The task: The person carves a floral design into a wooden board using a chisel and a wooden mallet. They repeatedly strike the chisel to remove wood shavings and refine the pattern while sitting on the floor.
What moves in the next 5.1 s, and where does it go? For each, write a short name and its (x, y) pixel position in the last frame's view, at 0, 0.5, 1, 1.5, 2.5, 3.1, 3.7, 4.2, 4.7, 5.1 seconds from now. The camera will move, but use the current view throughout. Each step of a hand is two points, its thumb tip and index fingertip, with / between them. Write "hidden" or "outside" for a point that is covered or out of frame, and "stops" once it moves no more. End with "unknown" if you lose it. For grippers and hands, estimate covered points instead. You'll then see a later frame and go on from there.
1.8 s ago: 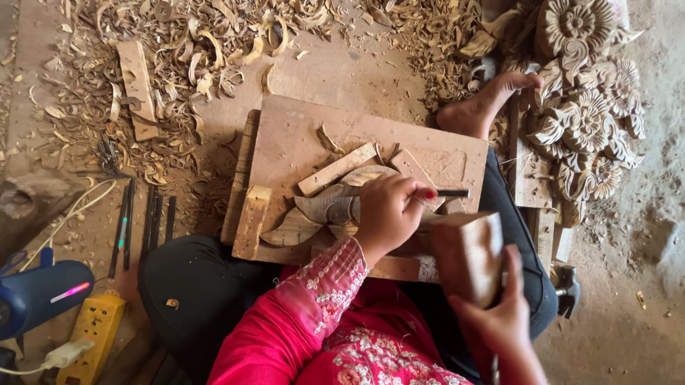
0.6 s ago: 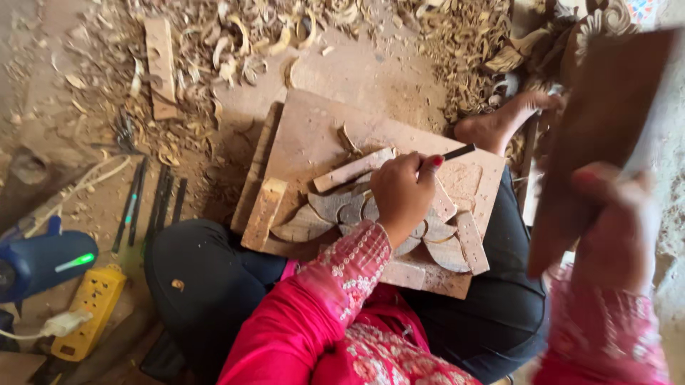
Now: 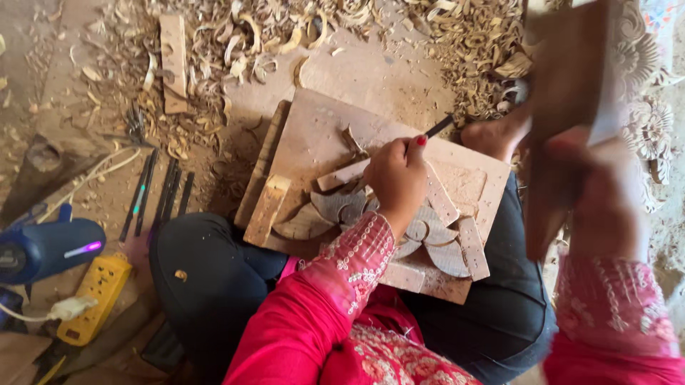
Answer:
wooden mallet: (567, 112) (549, 95) (516, 116) (580, 94) (517, 147) (475, 223) (494, 244) (558, 130) (534, 131) (507, 164)
dark steel chisel: (409, 150) (400, 145) (391, 145) (400, 147) (394, 164) (397, 185) (404, 226) (397, 143) (400, 145) (407, 163)
left hand: (420, 136)/(415, 149) (410, 136)/(408, 145) (403, 135)/(403, 142) (408, 138)/(405, 146) (409, 157)/(405, 164) (406, 182)/(399, 188) (427, 234)/(423, 235) (409, 129)/(408, 144) (413, 133)/(405, 150) (418, 156)/(407, 167)
right hand: (515, 164)/(538, 105) (510, 126)/(543, 65) (511, 150)/(526, 86) (500, 156)/(536, 81) (511, 177)/(512, 155) (465, 246)/(495, 197) (476, 272)/(534, 225) (516, 170)/(598, 146) (491, 157)/(550, 127) (474, 191)/(515, 171)

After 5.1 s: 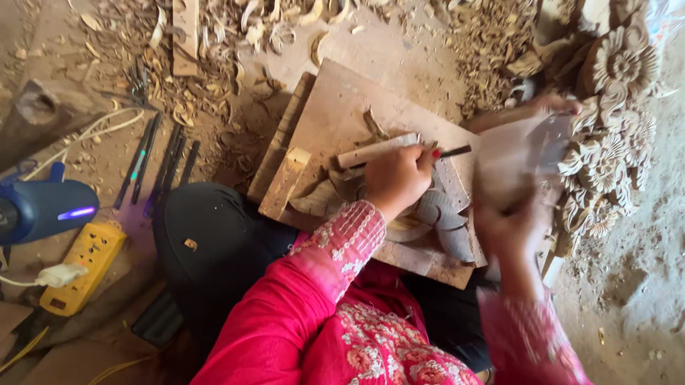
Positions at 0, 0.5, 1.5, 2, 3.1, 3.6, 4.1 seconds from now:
wooden mallet: (516, 166) (529, 215) (498, 215) (497, 212) (502, 85) (548, 52) (481, 87)
dark steel chisel: (420, 159) (411, 178) (367, 176) (390, 159) (415, 155) (411, 163) (405, 165)
left hand: (431, 152)/(419, 163) (430, 177)/(414, 183) (384, 186)/(383, 185) (409, 162)/(397, 159) (432, 162)/(425, 156) (428, 175)/(419, 170) (421, 178)/(415, 175)
right hand: (482, 191)/(523, 173) (512, 239)/(551, 208) (491, 251)/(536, 212) (483, 251)/(533, 212) (507, 115)/(539, 61) (502, 104)/outside (488, 133)/(512, 53)

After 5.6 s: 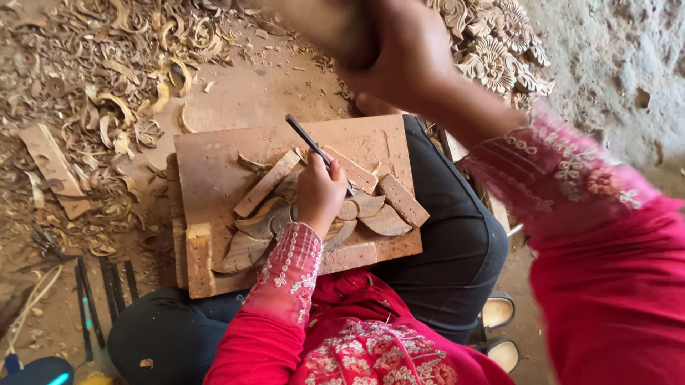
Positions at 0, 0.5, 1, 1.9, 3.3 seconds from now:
wooden mallet: (334, 27) (333, 89) (367, 38) (345, 48) (303, 139)
dark steel chisel: (320, 154) (330, 157) (331, 158) (329, 161) (328, 184)
left hand: (337, 163)/(330, 163) (342, 163)/(334, 163) (345, 168)/(336, 167) (347, 171)/(337, 171) (342, 178)/(341, 180)
right hand: (353, 79)/outside (366, 107)/(315, 45) (341, 66)/(353, 1) (338, 81)/(338, 27) (313, 151)/(255, 138)

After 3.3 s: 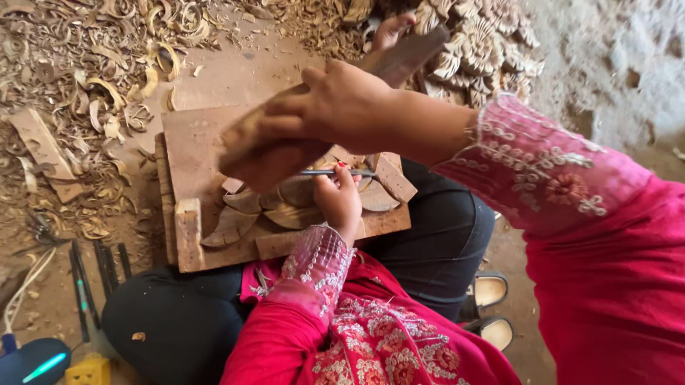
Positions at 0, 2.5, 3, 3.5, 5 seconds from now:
wooden mallet: (305, 123) hidden hidden (325, 53) (390, 115)
dark steel chisel: (330, 172) (325, 146) (328, 147) (328, 154) (303, 161)
left hand: (343, 167)/(342, 169) (345, 153)/(339, 154) (345, 153)/(336, 152) (348, 157)/(340, 158) (332, 148)/(332, 149)

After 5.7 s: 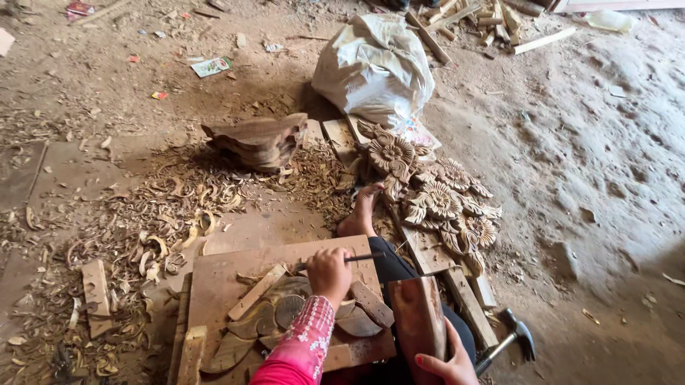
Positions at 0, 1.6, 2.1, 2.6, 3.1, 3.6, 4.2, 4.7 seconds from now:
wooden mallet: (420, 326) (390, 313) (390, 315) (390, 318) (382, 311) (377, 321) stops
dark steel chisel: (340, 261) outside outside outside stops
dark steel gouge chisel: outside outside outside outside outside (201, 326) (307, 315) (296, 303)
left hand: (351, 256)/(345, 257) outside outside outside outside (230, 333)/(232, 319) (342, 327)/(335, 328) (328, 306)/(323, 313)
right hand: (418, 354)/(436, 311) (383, 364)/(403, 308) unknown

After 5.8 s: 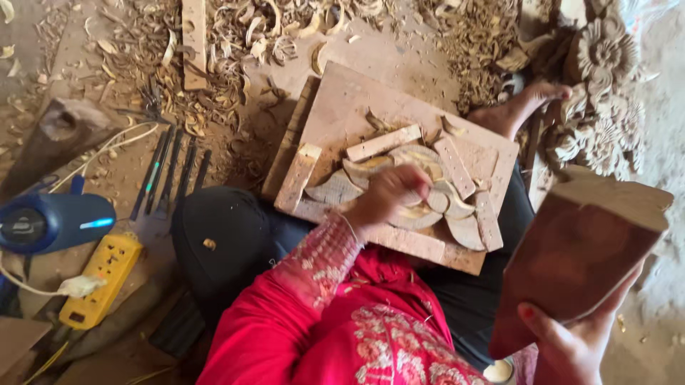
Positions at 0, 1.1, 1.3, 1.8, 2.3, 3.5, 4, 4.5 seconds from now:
wooden mallet: (573, 262) (531, 263) (533, 260) (536, 259) (598, 254) (458, 229) (459, 228) (414, 121)
dark steel gouge chisel: (405, 188) (434, 170) (432, 173) (428, 171) (427, 177) (338, 170) (370, 183) (384, 186)
left hand: (417, 182)/(413, 189) (462, 167)/(449, 173) (462, 170)/(449, 175) (458, 168)/(446, 175) (447, 177)/(441, 183) (328, 175)/(323, 171) (343, 177)/(333, 177) (357, 180)/(351, 181)
right hand: (522, 309)/(623, 245) (503, 298)/(573, 250) (504, 298)/(578, 247) (504, 300)/(583, 243) (522, 294)/(604, 215) (447, 271)/(494, 223) (453, 271)/(499, 215) (439, 160)/(473, 87)

